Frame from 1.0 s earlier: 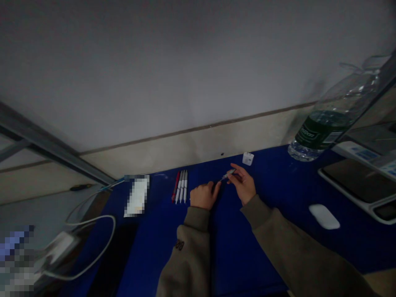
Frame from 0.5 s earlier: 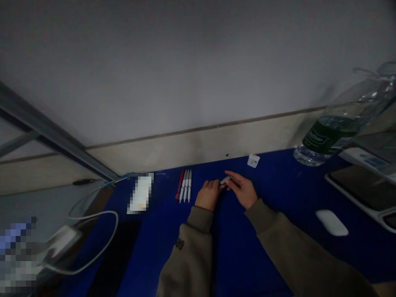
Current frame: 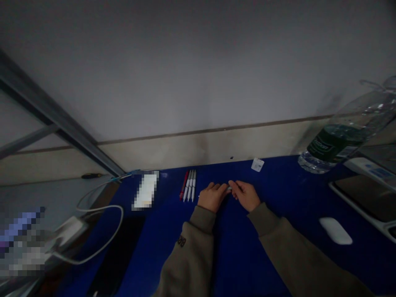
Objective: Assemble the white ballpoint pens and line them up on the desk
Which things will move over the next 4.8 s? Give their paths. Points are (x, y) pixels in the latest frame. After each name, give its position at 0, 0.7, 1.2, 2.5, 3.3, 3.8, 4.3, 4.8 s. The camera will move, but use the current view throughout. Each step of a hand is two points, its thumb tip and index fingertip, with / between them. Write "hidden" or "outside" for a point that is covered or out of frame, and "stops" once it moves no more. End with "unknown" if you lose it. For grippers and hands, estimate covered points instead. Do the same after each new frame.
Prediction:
red pen: (184, 184) (184, 184) (184, 184) (184, 184) (184, 184) (184, 184) (186, 176) (184, 179)
white ballpoint pen: (228, 190) (230, 189) (229, 189) (233, 187) (205, 181) (196, 181) (194, 180) (192, 185)
white ballpoint pen: (187, 186) (187, 186) (187, 186) (187, 186) (187, 186) (187, 186) (191, 177) (188, 181)
white ballpoint pen: (191, 186) (191, 186) (191, 186) (191, 186) (191, 186) (191, 186) (193, 178) (190, 182)
left hand: (230, 192)/(225, 190) (233, 193)/(231, 190) (230, 192)/(229, 192) (228, 192)/(226, 192) (210, 185)/(203, 190) (198, 185)/(192, 185) (192, 186)/(184, 176) (195, 186)/(189, 174)
right hand: (230, 184)/(232, 192) (232, 184)/(228, 178) (232, 185)/(227, 180) (241, 177)/(240, 173) unknown

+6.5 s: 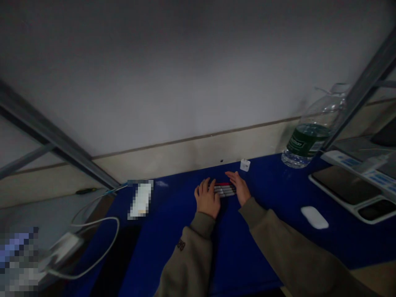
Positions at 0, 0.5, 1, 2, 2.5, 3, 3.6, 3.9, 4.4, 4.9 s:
white ballpoint pen: (220, 193) (219, 193) (219, 194) (218, 195) (218, 195) (218, 195) (220, 194) (219, 192) (222, 192) (214, 188)
left hand: (216, 194)/(216, 180) (196, 179)/(202, 172) (194, 180)/(200, 173) (153, 193)/(138, 194) (154, 194)/(135, 193) (207, 188)/(204, 177) (223, 200)/(221, 184) (222, 199)/(220, 184) (225, 201)/(220, 197) (213, 190)/(212, 187)

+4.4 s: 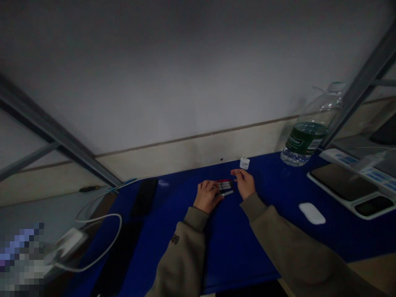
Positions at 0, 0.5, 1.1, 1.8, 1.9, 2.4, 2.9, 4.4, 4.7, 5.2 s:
white ballpoint pen: (223, 195) (215, 196) (215, 196) (215, 191) stops
white ballpoint pen: (222, 189) (214, 186) (214, 185) (204, 176) (204, 176) (205, 177) (204, 178) (216, 186) (217, 185) (216, 182)
left hand: (224, 198)/(220, 194) (213, 188)/(212, 184) (211, 185)/(211, 185) (201, 180)/(200, 181) (201, 180)/(200, 180) (202, 181)/(201, 181) (202, 181)/(201, 181) (215, 188)/(215, 184) (216, 189)/(216, 184) (211, 187)/(214, 184)
right hand: (237, 171)/(231, 172) (220, 188)/(214, 183) (218, 187)/(216, 180) (218, 192)/(219, 170) (219, 190)/(219, 169) (218, 192)/(221, 185) (222, 194)/(221, 192) (222, 183)/(219, 176) stops

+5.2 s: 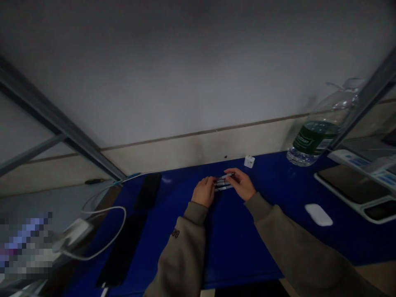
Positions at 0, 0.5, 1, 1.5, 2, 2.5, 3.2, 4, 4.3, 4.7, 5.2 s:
white ballpoint pen: (220, 179) (210, 180) (211, 179) (215, 178) (222, 183) (218, 181) stops
gray pen barrel piece: (229, 175) (236, 169) (248, 169) stops
left hand: (215, 184)/(217, 181) (212, 179)/(208, 185) (212, 179)/(208, 186) (216, 183)/(218, 179) (222, 186)/(222, 183) (218, 184)/(219, 181) (217, 183)/(218, 181) (218, 184)/(217, 182) (218, 183)/(219, 181) (218, 183)/(218, 181) (221, 185)/(221, 185)
right hand: (228, 178)/(225, 172) (236, 171)/(234, 168) (248, 169)/(248, 168) (240, 169)/(240, 166) (228, 176)/(222, 176) (229, 177)/(225, 174) stops

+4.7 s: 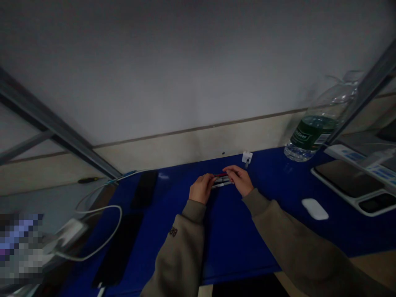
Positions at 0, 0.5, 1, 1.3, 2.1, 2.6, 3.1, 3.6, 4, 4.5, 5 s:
white ballpoint pen: (216, 177) (216, 179) (217, 178) (215, 178) (218, 178) (217, 179) (216, 182) (210, 186) (207, 178) (209, 179) (213, 180)
gray pen barrel piece: (246, 165) (246, 165) (246, 165) (246, 165) (246, 165) (246, 165) (246, 165) (246, 165) (247, 164) (239, 164) (228, 167)
left hand: (215, 180)/(215, 178) (219, 182)/(219, 182) (220, 183)/(220, 176) (219, 183)/(218, 172) (217, 181)/(216, 176) (220, 182)/(217, 181) (220, 185)/(218, 179) (216, 184)/(211, 185) (210, 175)/(207, 180) (214, 177)/(209, 180) (216, 178)/(210, 184)
right hand: (228, 172)/(224, 171) (229, 173)/(223, 172) (230, 172)/(224, 171) (230, 172)/(224, 168) (226, 174)/(220, 167) (223, 176)/(216, 173) (221, 177)/(211, 171) (216, 190)/(206, 178) (240, 166)/(235, 162) (239, 164)/(234, 163) (229, 169)/(228, 161)

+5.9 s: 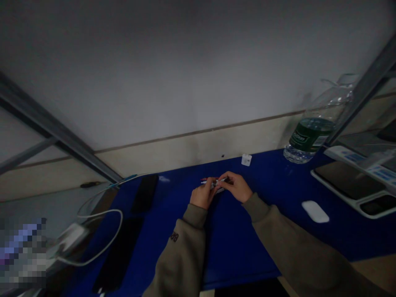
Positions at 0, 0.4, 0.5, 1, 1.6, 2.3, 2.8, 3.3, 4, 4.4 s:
white ballpoint pen: (220, 190) (220, 190) (220, 190) (220, 190) (220, 190) (220, 190) (220, 190) (220, 190) (216, 184) (216, 182)
white ballpoint pen: (217, 184) (219, 183) (218, 181) (218, 183) (219, 184) (221, 184) (227, 168) (236, 167) (240, 163) (240, 163)
left hand: (219, 188)/(216, 181) (220, 188)/(220, 182) (218, 187)/(218, 182) (220, 188)/(218, 183) (222, 190)/(221, 184) (221, 189)/(220, 186) (208, 180)/(203, 170) (222, 195)/(218, 191) (214, 185)/(214, 182) (211, 183)/(212, 182)
right hand: (218, 183)/(219, 181) (221, 178)/(221, 183) (221, 179)/(219, 176) (221, 180)/(218, 173) (221, 179)/(218, 172) (222, 178)/(217, 171) (236, 169)/(234, 167) (241, 169)/(240, 165) (220, 185)/(215, 183) (223, 180)/(222, 176)

